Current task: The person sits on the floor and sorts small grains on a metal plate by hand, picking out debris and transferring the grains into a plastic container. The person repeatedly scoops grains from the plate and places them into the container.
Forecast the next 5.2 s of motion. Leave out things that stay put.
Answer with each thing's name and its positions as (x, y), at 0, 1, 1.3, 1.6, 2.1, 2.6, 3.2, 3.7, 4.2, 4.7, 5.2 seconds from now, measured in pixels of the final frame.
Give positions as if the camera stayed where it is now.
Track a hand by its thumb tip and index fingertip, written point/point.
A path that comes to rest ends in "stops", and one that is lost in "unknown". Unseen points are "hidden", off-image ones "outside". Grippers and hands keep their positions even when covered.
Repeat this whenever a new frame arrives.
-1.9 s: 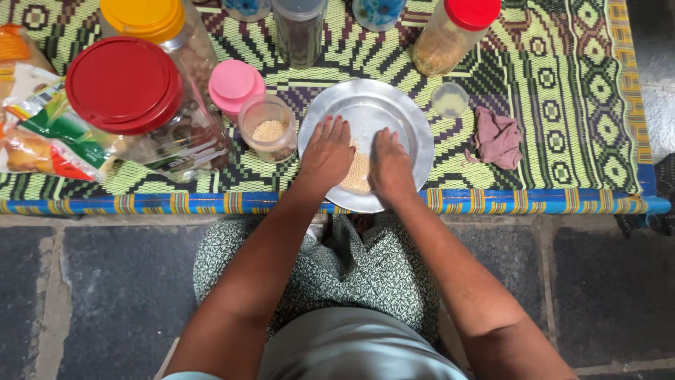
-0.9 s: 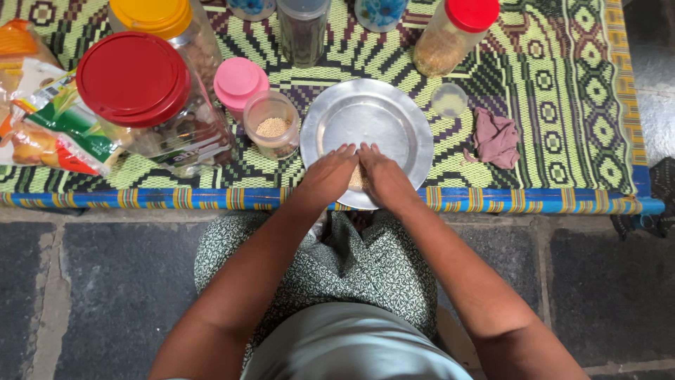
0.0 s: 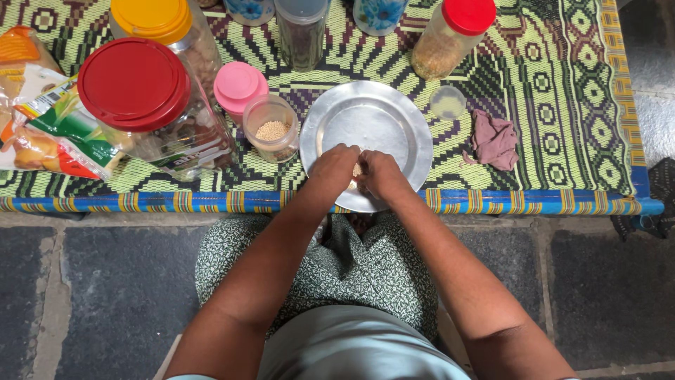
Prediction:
left hand: (350, 165)/(354, 158) (357, 162)/(355, 161) (343, 135)/(341, 134) (272, 98)/(272, 90) (255, 94)/(248, 78) (313, 120)/(317, 123) (350, 161)/(341, 134) (353, 165)/(345, 140) (350, 162)/(345, 141) (348, 163)/(343, 142) (352, 166)/(352, 152)
right hand: (356, 179)/(363, 167) (363, 166)/(362, 163) (352, 142)/(352, 137) (294, 106)/(295, 100) (270, 94)/(268, 94) (359, 132)/(352, 121) (362, 171)/(366, 150) (369, 160)/(374, 139) (360, 155)/(357, 133) (361, 148)/(357, 124) (365, 164)/(366, 140)

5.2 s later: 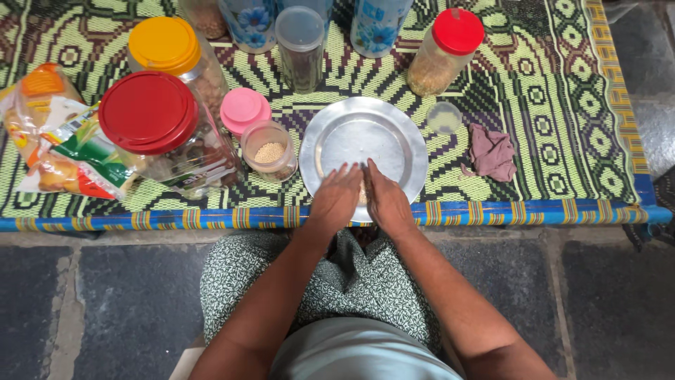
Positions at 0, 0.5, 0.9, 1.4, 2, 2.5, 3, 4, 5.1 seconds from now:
small beige grains: (363, 192) (365, 193) (364, 192) (363, 192) (365, 188) (356, 187) (356, 188) (356, 192) (347, 190)
left hand: (357, 185)/(357, 171) (354, 189)/(360, 174) (353, 194)/(360, 175) (351, 192)/(360, 173) (352, 189)/(360, 173) (343, 175)/(353, 166) (340, 191)/(338, 174) (355, 184)/(355, 178) (283, 120)/(282, 119)
right hand: (369, 184)/(370, 160) (382, 185)/(381, 162) (374, 177)/(371, 152) (371, 176)/(371, 151) (393, 185)/(383, 166) (373, 178)/(361, 163) (372, 192)/(376, 172) (362, 184)/(363, 178) (289, 124)/(291, 121)

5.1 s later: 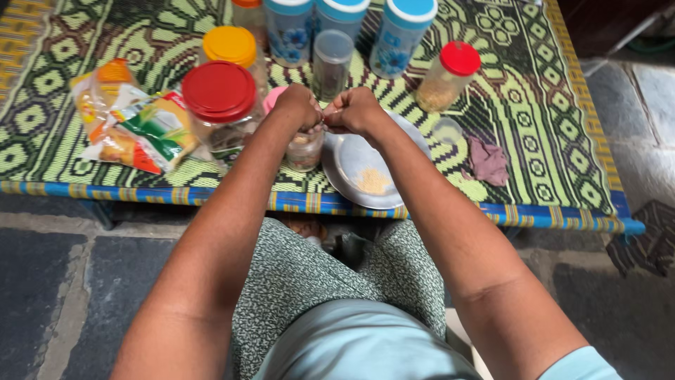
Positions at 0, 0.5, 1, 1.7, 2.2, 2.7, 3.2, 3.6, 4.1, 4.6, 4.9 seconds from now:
small beige grains: (371, 182) (371, 182) (371, 182) (375, 184) (381, 184) (380, 184) (382, 183) (386, 185) (380, 182) stops
left hand: (317, 120)/(316, 120) (299, 112)/(295, 99) (302, 120)/(295, 109) (358, 175)/(361, 164) (369, 176)/(374, 160) (369, 173)/(375, 160) (373, 171)/(380, 155) (375, 169)/(387, 149) (374, 168)/(382, 160) (364, 191)/(366, 172) (369, 190)/(374, 174)
right hand: (327, 119)/(329, 117) (311, 123)/(309, 117) (312, 123)/(313, 118) (397, 185)/(392, 163) (393, 183)/(400, 154) (391, 189)/(406, 153) (390, 192)/(408, 154) (395, 189)/(414, 152) (391, 187)/(389, 161) (387, 194)/(392, 176) (381, 194)/(386, 180)

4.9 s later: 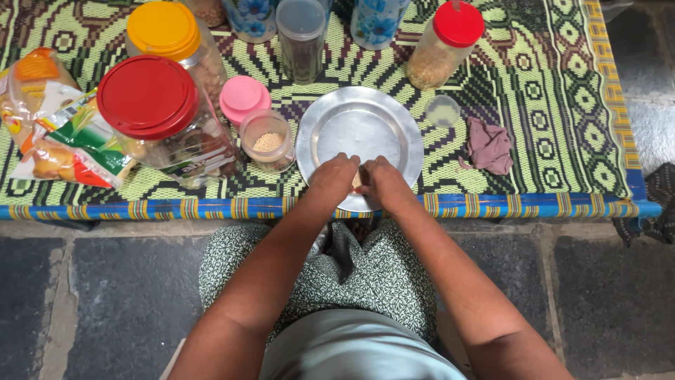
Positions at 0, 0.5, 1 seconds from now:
left hand: (348, 185)/(353, 167) (343, 171)/(349, 168) (354, 167)/(354, 168)
right hand: (360, 191)/(365, 175) (361, 177)/(358, 169) (360, 174)/(358, 170)

